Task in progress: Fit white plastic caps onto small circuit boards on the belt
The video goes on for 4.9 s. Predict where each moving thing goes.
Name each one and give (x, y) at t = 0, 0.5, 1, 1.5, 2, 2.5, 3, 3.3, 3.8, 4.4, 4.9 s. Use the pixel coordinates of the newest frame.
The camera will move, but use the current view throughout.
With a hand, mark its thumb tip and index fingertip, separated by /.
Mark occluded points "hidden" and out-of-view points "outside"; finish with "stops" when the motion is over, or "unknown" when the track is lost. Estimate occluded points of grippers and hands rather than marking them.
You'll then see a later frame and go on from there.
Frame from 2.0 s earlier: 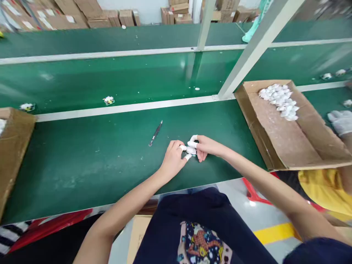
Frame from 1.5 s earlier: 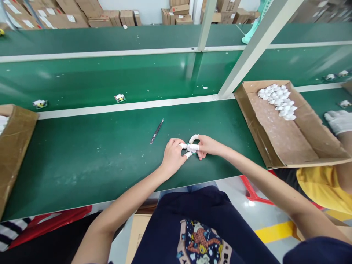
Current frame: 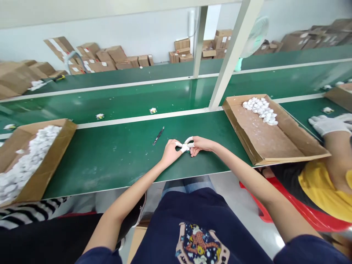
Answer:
small circuit board with white cap: (186, 148) (198, 179) (205, 187) (212, 188) (213, 168) (204, 164) (199, 160) (196, 155) (172, 93) (184, 77) (184, 77)
small circuit board: (100, 116) (100, 116) (100, 116) (100, 116) (100, 116) (100, 116) (100, 116) (100, 116) (100, 116) (158, 102) (184, 141)
left hand: (184, 148)/(182, 148) (183, 145)/(181, 146) (184, 146)/(180, 144) (182, 146)/(180, 148) (187, 154)/(187, 147) (188, 156)/(185, 149) (188, 156)/(186, 147) (187, 157)/(187, 148) (175, 110)/(172, 108) (160, 109)/(160, 109) (183, 150)/(188, 144)
right hand: (186, 147)/(186, 146) (188, 155)/(185, 151) (190, 153)/(183, 148) (192, 146)/(187, 143) (200, 139)/(194, 137) (190, 154)/(187, 147) (191, 154)/(187, 148) (190, 154)/(187, 150) (193, 144)/(189, 138) (192, 145)/(185, 138) (261, 115)/(268, 112)

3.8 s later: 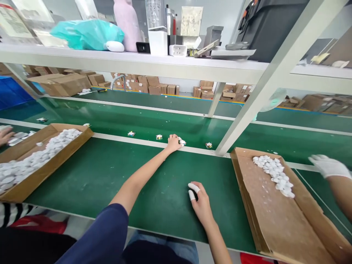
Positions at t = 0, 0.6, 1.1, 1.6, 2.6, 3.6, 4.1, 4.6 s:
small circuit board with white cap: (182, 142) (195, 137) (195, 137) (195, 137) (195, 137) hidden hidden hidden
small circuit board: (159, 137) (169, 138) (181, 190) (180, 189) (179, 192) (177, 193) (176, 197) (177, 197)
left hand: (184, 145)/(182, 142) (171, 140)/(171, 140) (179, 194)/(186, 190) (176, 192)/(181, 187) (177, 198)/(181, 189) (182, 203)/(179, 191) (176, 201)/(182, 193) (181, 203)/(181, 195)
right hand: (192, 192)/(188, 184) (190, 194)/(184, 185) (278, 182)/(287, 181) (284, 181)/(294, 176) unknown

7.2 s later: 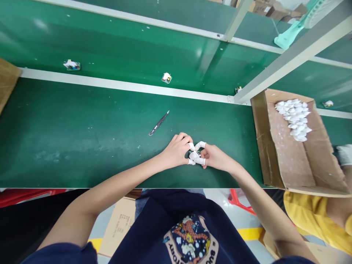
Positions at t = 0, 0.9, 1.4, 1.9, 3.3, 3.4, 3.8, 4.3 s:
right hand: (197, 162)/(199, 157) (193, 162)/(194, 153) (194, 160)/(192, 152) (195, 158)/(193, 148) (199, 160)/(199, 157) (198, 159)/(196, 155) (198, 154)/(195, 151) (197, 156)/(194, 153)

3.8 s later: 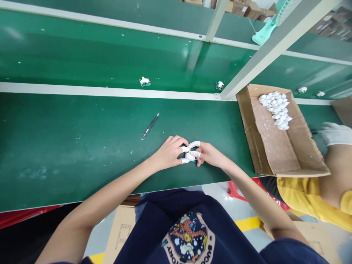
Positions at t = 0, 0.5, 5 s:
left hand: (188, 159)/(188, 152) (186, 160)/(186, 153) (183, 160)/(181, 160)
right hand: (191, 154)/(188, 151) (190, 155)/(188, 153) (190, 161)/(195, 154)

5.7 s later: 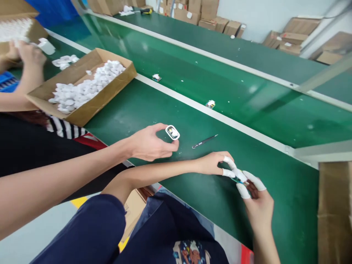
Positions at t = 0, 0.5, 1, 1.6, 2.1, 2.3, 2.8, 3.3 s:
small circuit board: (239, 177) (226, 172) stops
white plastic cap: (239, 175) (227, 170) stops
left hand: (161, 125)/(166, 144) (222, 174)/(227, 165) (221, 174)/(225, 165) (221, 172)/(225, 166) (221, 173)/(226, 164) (219, 169)/(225, 164) (220, 167)/(224, 167) (223, 165)/(226, 168)
right hand: (238, 185)/(243, 175) (230, 179)/(232, 170) (229, 172)/(226, 169) (227, 171)/(227, 166) (232, 169)/(228, 164) (223, 178)/(226, 166) (224, 174)/(226, 167) (226, 175)/(225, 168)

